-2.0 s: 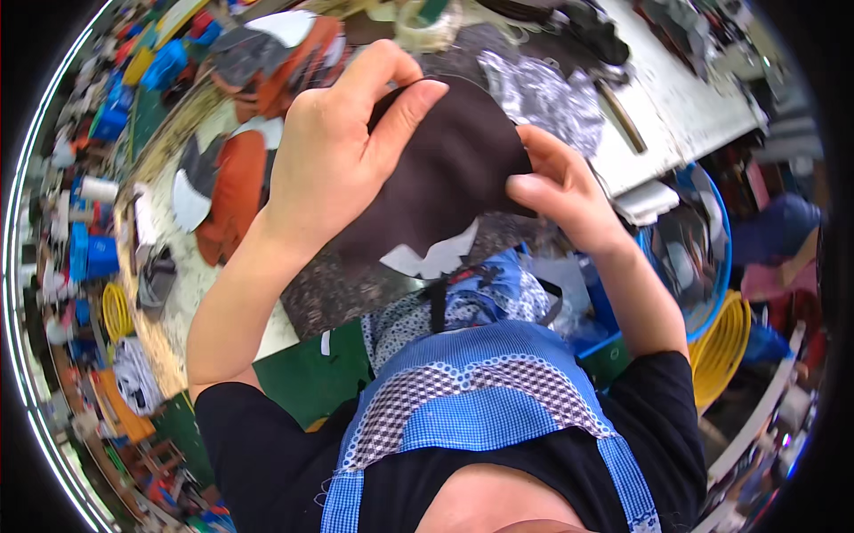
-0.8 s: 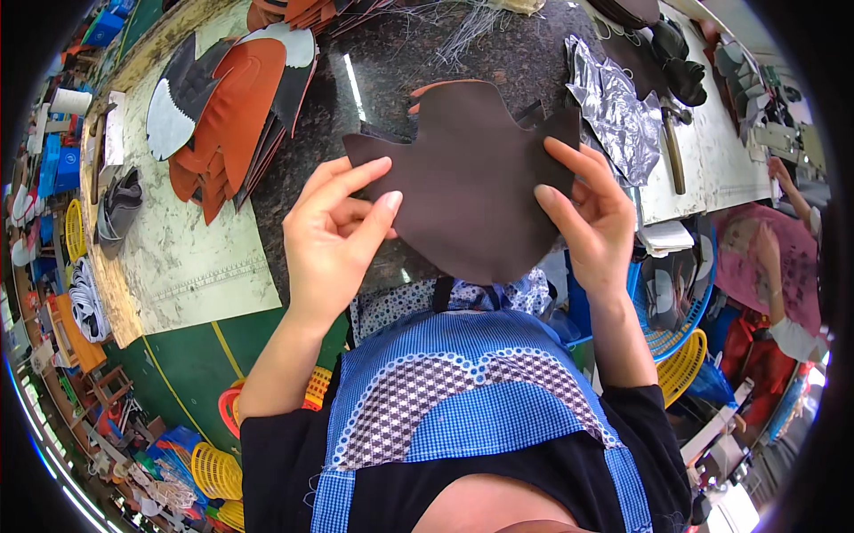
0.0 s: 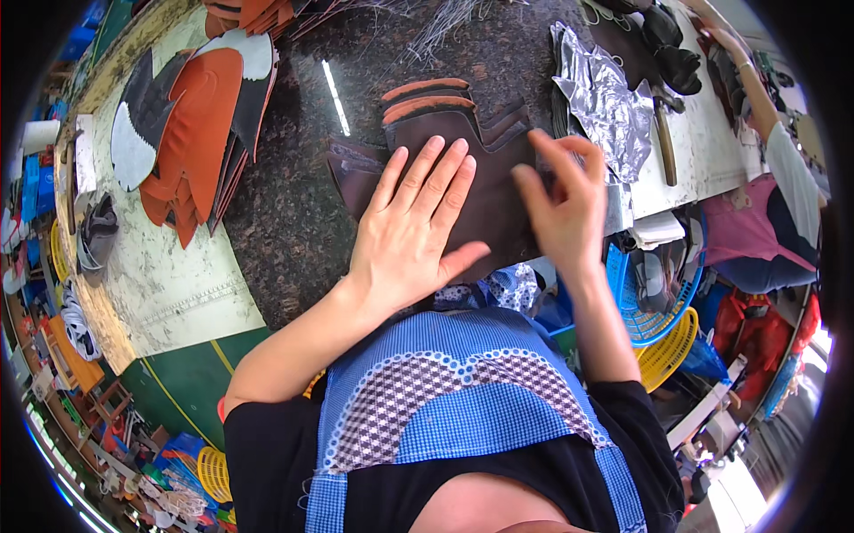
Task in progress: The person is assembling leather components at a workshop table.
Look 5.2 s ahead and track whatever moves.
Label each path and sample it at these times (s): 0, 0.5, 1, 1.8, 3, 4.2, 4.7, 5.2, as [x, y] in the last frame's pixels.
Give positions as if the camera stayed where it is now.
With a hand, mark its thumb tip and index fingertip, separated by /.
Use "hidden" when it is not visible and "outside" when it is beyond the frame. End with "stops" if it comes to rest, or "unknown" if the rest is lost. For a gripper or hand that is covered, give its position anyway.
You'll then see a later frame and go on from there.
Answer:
dark brown fabric lining piece: [603, 107] [603, 107] [603, 107] [503, 80] [596, 380] [536, 95] [464, 289] [445, 204]
leather shoe upper with white toe patch: [141, 123] [141, 123] [341, 131] [437, 195] stops
left hand: [474, 239]/[474, 161] [169, 175]/[122, 136] [401, 273]/[377, 226] [613, 166]/[607, 159] [557, 425]/[582, 438] [478, 24]/[489, 41] [404, 323]/[404, 292] [391, 240]/[378, 205]
right hand: [528, 176]/[539, 139] [484, 211]/[484, 147] [543, 202]/[561, 180] [608, 194]/[602, 129] [577, 265]/[570, 272] [681, 134]/[588, 72] [540, 276]/[548, 206] [515, 194]/[516, 137]

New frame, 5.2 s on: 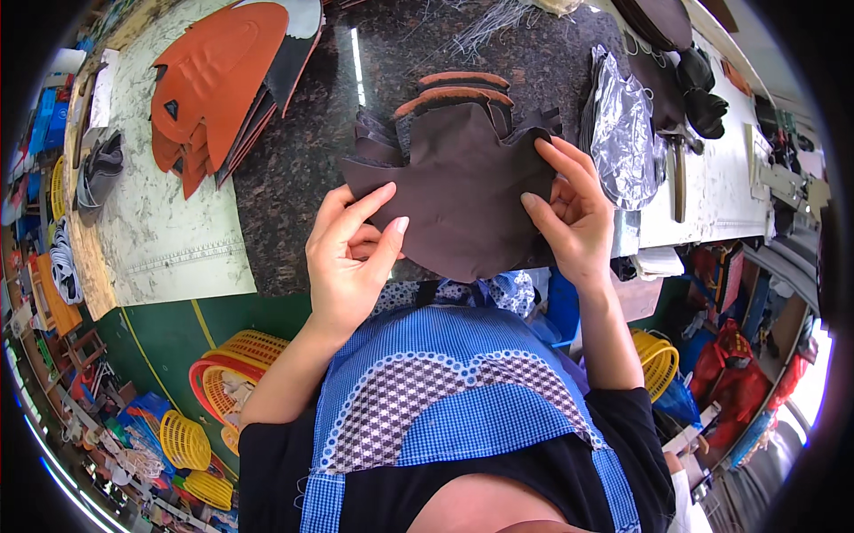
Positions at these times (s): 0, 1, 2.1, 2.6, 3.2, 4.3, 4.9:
leather shoe upper with white toe patch: hidden hidden hidden hidden hidden outside [455, 176]
leather shoe upper with white toe patch: [216, 73] [216, 73] [216, 73] [216, 73] [212, 74] [174, 37] [176, 67]
left hand: [400, 224]/[393, 186] [468, 241]/[480, 191] [431, 187]/[405, 124] [296, 35]/[261, 39] [288, 101]/[274, 106] [123, 113]/[129, 136] [464, 262]/[493, 218]
right hand: [529, 200]/[540, 144] [456, 124]/[454, 109] [430, 243]/[448, 116] [450, 159]/[451, 79] [278, 21]/[288, 6] unknown

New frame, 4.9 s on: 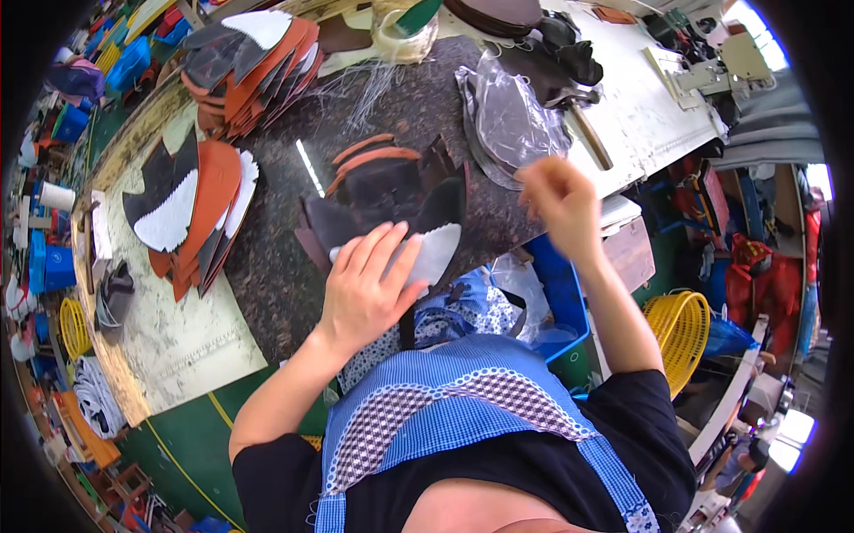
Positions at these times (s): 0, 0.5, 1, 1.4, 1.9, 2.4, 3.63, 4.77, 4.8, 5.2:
dark brown fabric lining piece: [518, 123] [562, 100] [547, 325] [551, 336] [535, 327] [520, 319] [421, 125] [454, 183] [452, 184] [441, 119]
clear plastic backing film: hidden [547, 72] [553, 330] hidden hidden hidden hidden hidden hidden hidden
left hand: [422, 284]/[425, 238] [446, 243]/[453, 192] [538, 326]/[545, 321] [550, 317]/[550, 306] [522, 351]/[526, 335] [535, 328]/[559, 313] [321, 65]/[305, 61] [426, 151]/[449, 131] [424, 151]/[445, 131] [464, 53]/[493, 39]
right hand: [521, 175]/[523, 187] [573, 90]/[562, 97] [546, 263]/[541, 285] [550, 283]/[533, 266] [528, 309]/[507, 294] [559, 284]/[538, 268] [539, 118]/[534, 121] [490, 156]/[496, 137] [488, 153]/[500, 137] [635, 45]/[585, 20]

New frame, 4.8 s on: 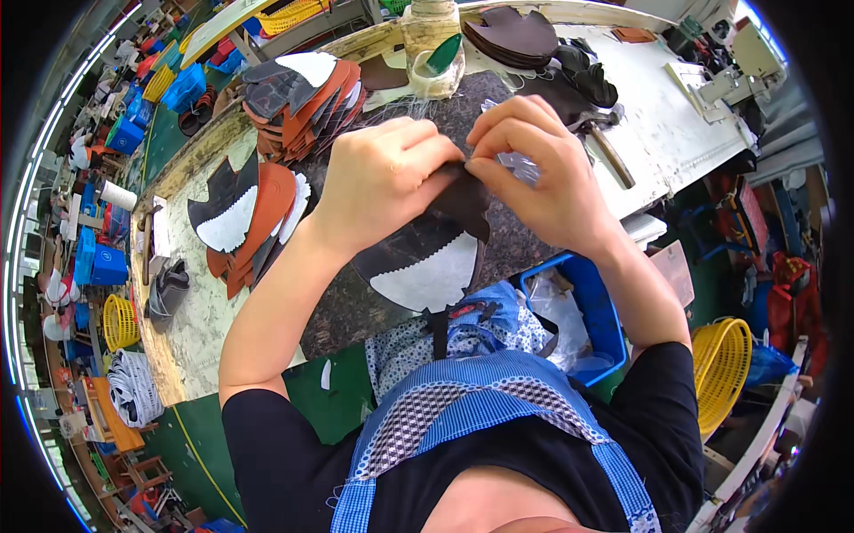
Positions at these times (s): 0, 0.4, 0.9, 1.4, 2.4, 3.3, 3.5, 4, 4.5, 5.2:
dark brown fabric lining piece: [456, 197] [440, 143] [420, 160] [412, 244] [440, 271] [434, 304] [423, 274] [423, 256] [422, 248] [422, 248]
left hand: [435, 172]/[449, 154] [448, 89]/[469, 74] [363, 82]/[373, 88] [329, 218]/[363, 209] [410, 290]/[424, 273] [392, 325]/[347, 282] [374, 298]/[366, 280] [380, 280]/[373, 257] [435, 282]/[439, 265] [456, 288]/[407, 214]
right hand: [479, 167]/[486, 153] [608, 53]/[562, 41] [500, 176]/[497, 150] [480, 257]/[496, 173] [449, 264]/[441, 250] [490, 304]/[482, 271] [477, 253]/[464, 210] [479, 256]/[470, 212] [437, 208]/[417, 182] [458, 284]/[437, 231]

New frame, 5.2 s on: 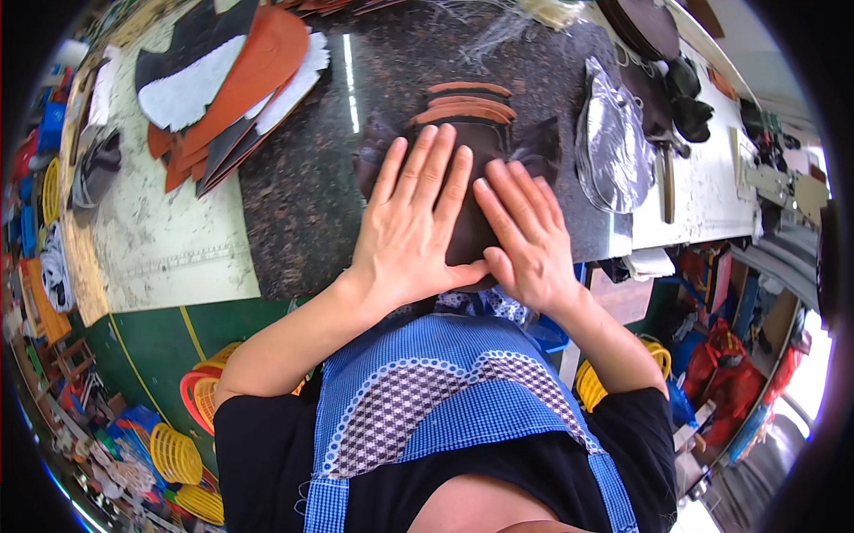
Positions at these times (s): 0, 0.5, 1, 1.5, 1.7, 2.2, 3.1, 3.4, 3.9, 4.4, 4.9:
dark brown fabric lining piece: [615, 140] [615, 140] [615, 140] [615, 140] [615, 140] [615, 140] [580, 148] [570, 179] [570, 358] [601, 279] [627, 215]
leather shoe upper with white toe patch: [194, 69] [194, 69] [194, 69] [201, 72] [205, 73] [464, 191] [483, 217] stops
left hand: [481, 259]/[463, 146] [459, 250]/[450, 169] [232, 124]/[198, 83] [235, 118]/[209, 93] [225, 119]/[197, 100] [456, 273]/[491, 244] [626, 134]/[618, 161] [602, 166]/[596, 179] [550, 378]/[550, 392] [659, 250]/[663, 223] [606, 230]/[646, 182]
right hand: [483, 252]/[488, 182] [443, 214]/[452, 139] [422, 225]/[429, 137] [373, 246]/[375, 167] [354, 242]/[356, 160] [639, 184]/[646, 177] [632, 170]/[640, 125] [633, 175]/[620, 141] [563, 317]/[546, 297] [707, 311]/[666, 246] [659, 222]/[672, 197]

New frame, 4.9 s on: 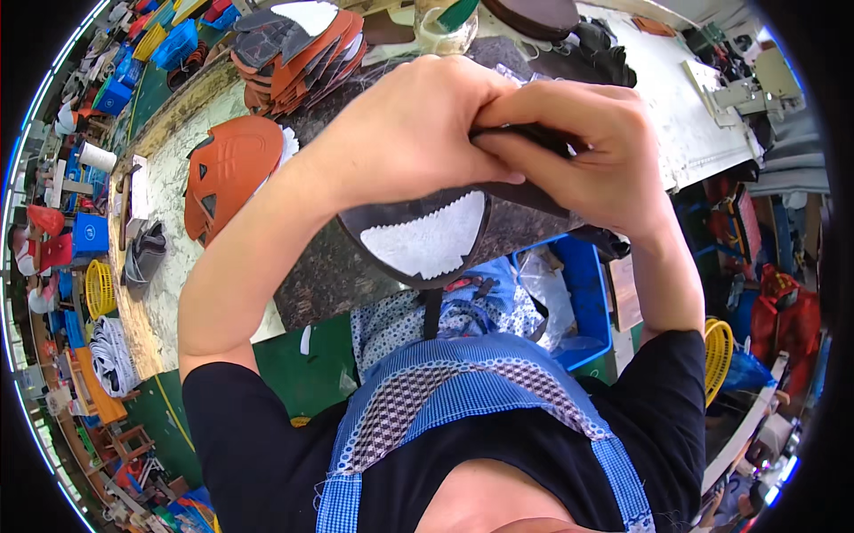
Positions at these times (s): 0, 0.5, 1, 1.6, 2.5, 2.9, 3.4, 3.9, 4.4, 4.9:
dark brown fabric lining piece: [527, 167] [526, 96] [439, 249] [423, 220] stops
leather shoe upper with white toe patch: [233, 167] [233, 167] [233, 167] [233, 167] [233, 167] [233, 167] [233, 167] [233, 167] [244, 160] [204, 169]
left hand: [494, 182]/[513, 129] [502, 87]/[502, 75] [389, 260]/[360, 207] [386, 240]/[378, 215] [442, 245]/[434, 197] [440, 244]/[395, 167] [407, 232]/[399, 212] [290, 125]/[263, 129] [281, 173]/[282, 183] [194, 187]/[177, 181]
right hand: [495, 144]/[489, 120] [643, 60]/[610, 24] [502, 260]/[497, 232] [483, 216]/[482, 174] [430, 168]/[411, 138] [440, 216]/[424, 158] [427, 180]/[404, 149] [407, 184]/[396, 131] [310, 160]/[323, 161] [480, 229]/[476, 242]

